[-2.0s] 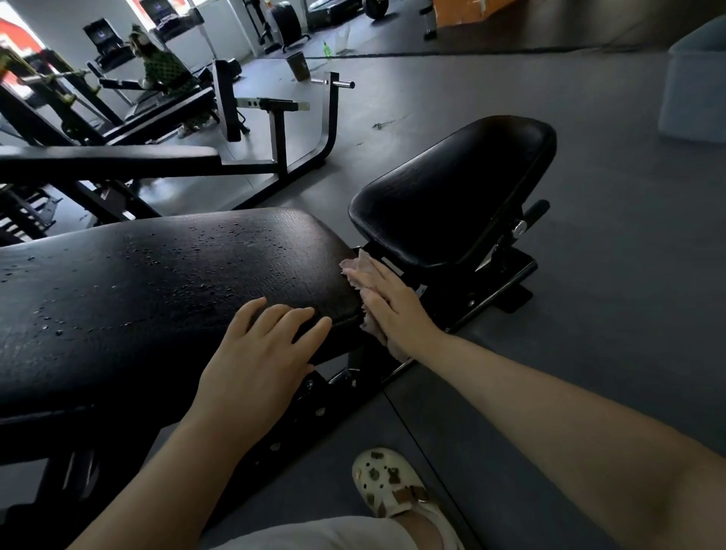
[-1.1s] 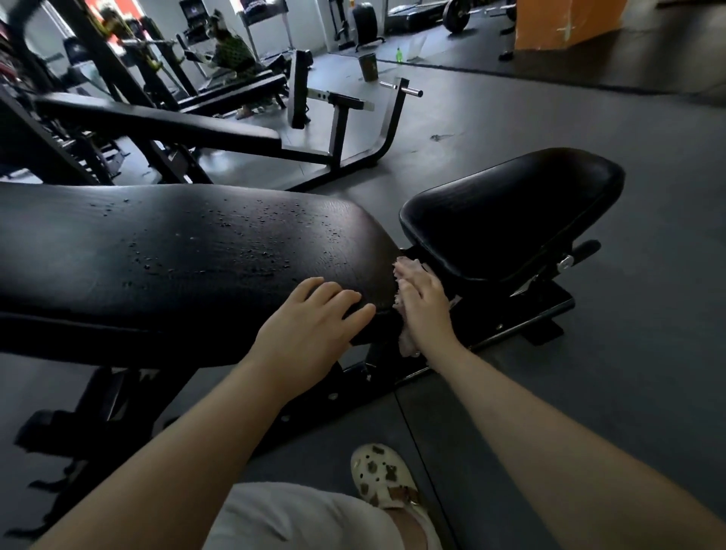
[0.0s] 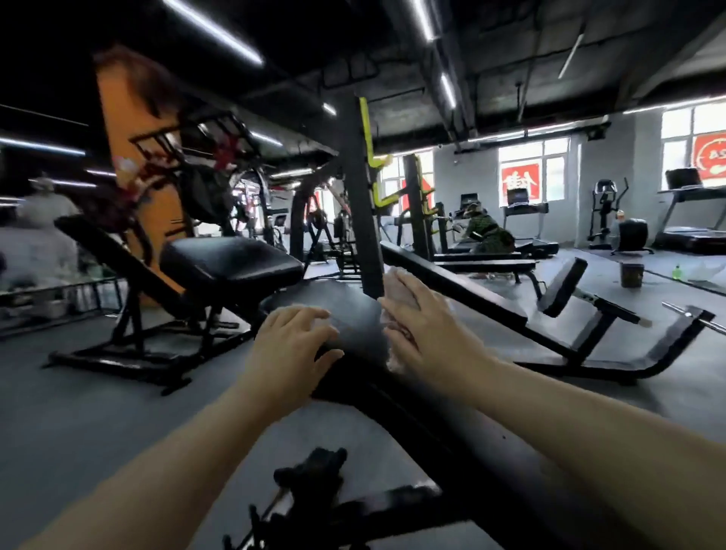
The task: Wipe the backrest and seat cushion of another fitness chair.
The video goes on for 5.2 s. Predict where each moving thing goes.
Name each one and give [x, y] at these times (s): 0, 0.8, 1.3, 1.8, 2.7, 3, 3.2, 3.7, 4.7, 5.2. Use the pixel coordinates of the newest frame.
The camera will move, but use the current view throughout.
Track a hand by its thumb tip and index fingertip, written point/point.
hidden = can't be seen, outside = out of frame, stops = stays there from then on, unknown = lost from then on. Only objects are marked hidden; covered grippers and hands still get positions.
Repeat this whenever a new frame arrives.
pale pink cleaning cloth: [397, 312] [263, 258] [245, 267] [203, 268] [182, 280] [189, 271] [183, 268] [175, 250] [172, 243] [196, 237]
left hand: [338, 353]/[329, 345] [225, 291]/[230, 272] [197, 289]/[203, 268] [158, 282]/[168, 250] [143, 265]/[148, 268] [182, 275]/[176, 265] [222, 269]/[194, 251] [189, 243]/[176, 227] [159, 195]/[185, 219] [203, 198]/[222, 234]
right hand: [380, 324]/[380, 296] [242, 268]/[260, 242] [231, 273]/[239, 249] [191, 295]/[171, 263] [198, 278]/[182, 259] [202, 281]/[187, 259] [221, 271]/[210, 266] [242, 261]/[218, 262] [178, 237]/[161, 245] [211, 243]/[209, 246]

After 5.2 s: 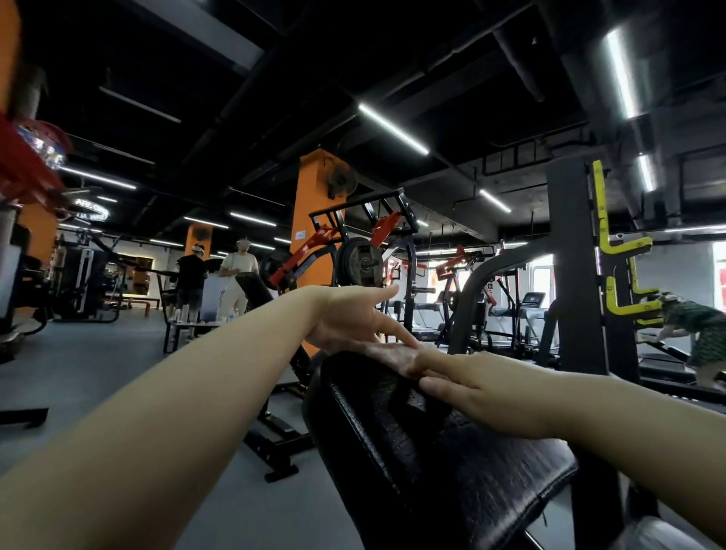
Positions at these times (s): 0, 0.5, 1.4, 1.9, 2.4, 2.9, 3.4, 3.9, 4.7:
pale pink cleaning cloth: [374, 352] [340, 355] [332, 445] [411, 509] [396, 474] [439, 509] outside [396, 382] [425, 382]
left hand: [401, 285]/[418, 352] [348, 298]/[377, 350] [333, 409]/[328, 428] [452, 533]/[335, 460] [420, 469]/[326, 414] outside/[533, 515] outside/[503, 541] [389, 362]/[395, 346] [431, 372]/[420, 343]
right hand: [411, 383]/[400, 382] [369, 378]/[376, 377] [377, 486]/[360, 483] outside outside outside/[573, 540] [552, 504]/[512, 496] [493, 449]/[544, 517] [539, 470]/[481, 447]

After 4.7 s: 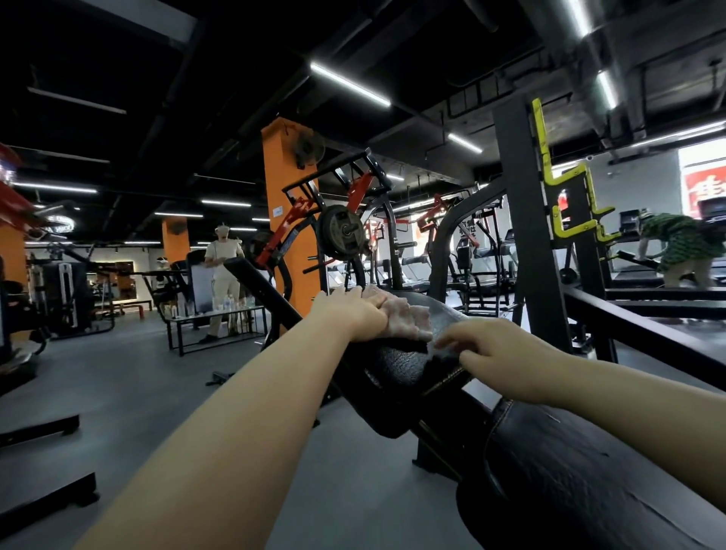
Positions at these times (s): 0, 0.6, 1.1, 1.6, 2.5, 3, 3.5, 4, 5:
pale pink cleaning cloth: [391, 314] [368, 315] [367, 307] [421, 294] [407, 292] [454, 313] [437, 336] [429, 342] [376, 309]
left hand: [392, 306]/[385, 288] [334, 317]/[334, 304] [337, 333]/[337, 345] [342, 339]/[340, 347] [340, 351]/[344, 344] [343, 353]/[347, 347] [344, 355]/[347, 344] [344, 357]/[345, 345] [318, 346]/[318, 325]
right hand: [457, 347]/[424, 343] [333, 332]/[321, 304] [339, 310]/[327, 297] [395, 294]/[388, 286] [361, 282]/[359, 284] [427, 308]/[426, 298] [408, 338]/[395, 318] [406, 358]/[386, 327] [334, 319]/[323, 297]

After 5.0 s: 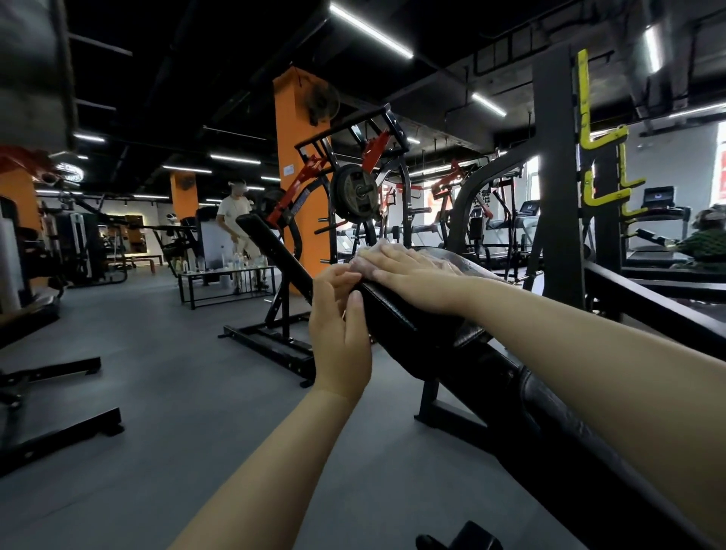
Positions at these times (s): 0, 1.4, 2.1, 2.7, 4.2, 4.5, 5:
pale pink cleaning cloth: [408, 261] [457, 317] [619, 425] [632, 350] outside outside outside
left hand: [356, 290]/[358, 268] [420, 333]/[398, 296] [593, 498]/[576, 440] [666, 543]/[660, 495] outside outside outside
right hand: [367, 268]/[354, 247] [431, 345]/[409, 291] [607, 484]/[541, 403] [603, 350]/[575, 333] outside outside/[668, 455] [720, 508]/[658, 431]

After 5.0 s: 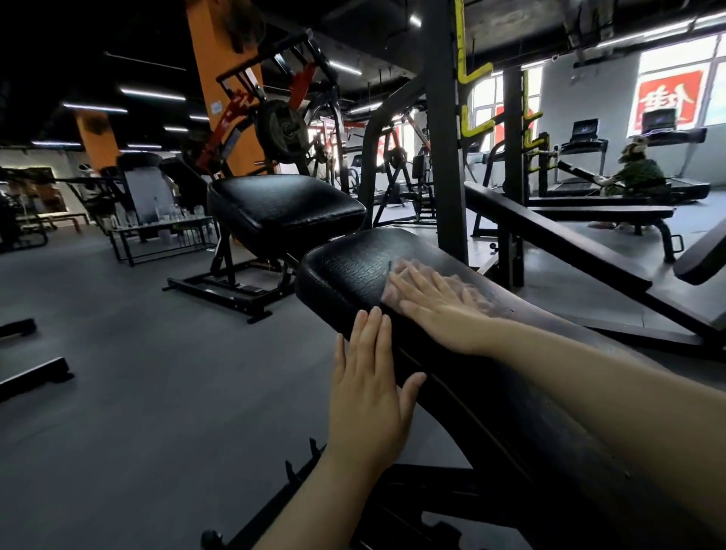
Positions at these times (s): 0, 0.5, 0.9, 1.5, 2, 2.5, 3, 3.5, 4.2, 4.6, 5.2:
pale pink cleaning cloth: [431, 293] [409, 246] [472, 274] [423, 254] [404, 271] [437, 339] [497, 395] [507, 395] [553, 451] [505, 381] [582, 426]
left hand: [418, 358]/[383, 314] [422, 355]/[386, 315] [422, 356]/[389, 318] [422, 358]/[389, 318] [375, 362]/[338, 311] [389, 366]/[353, 313] [567, 425]/[528, 366] [579, 425]/[557, 368] [637, 489]/[606, 419] [544, 404]/[531, 355] [548, 386]/[526, 359]
right hand: [399, 298]/[389, 269] [373, 243]/[377, 227] [444, 270]/[449, 254] [386, 253]/[391, 237] [371, 277]/[361, 252] [399, 369]/[376, 319] [595, 477]/[561, 436] [655, 500]/[606, 447] [702, 516]/[621, 456] outside/[673, 463] [565, 451]/[538, 395]

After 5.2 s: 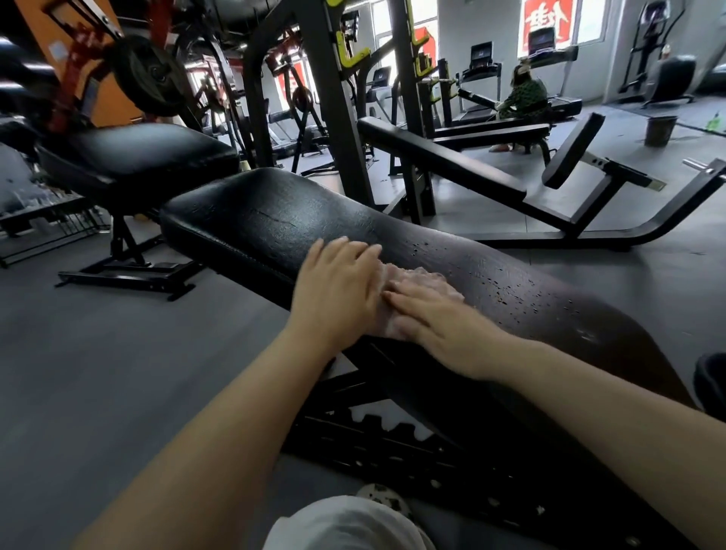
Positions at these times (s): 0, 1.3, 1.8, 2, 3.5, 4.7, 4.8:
pale pink cleaning cloth: [408, 297] [424, 244] [392, 222] [450, 237] [433, 265] [423, 261] [433, 274]
left hand: [378, 272]/[372, 259] [362, 286]/[345, 278] [364, 287]/[348, 266] [366, 286]/[359, 275] [402, 310]/[405, 298] [389, 329]/[339, 286] [403, 345]/[339, 303]
right hand: [392, 316]/[381, 283] [393, 246]/[390, 233] [355, 216]/[359, 207] [417, 225]/[422, 218] [407, 275]/[394, 249] [390, 279]/[374, 265] [407, 295]/[386, 277]

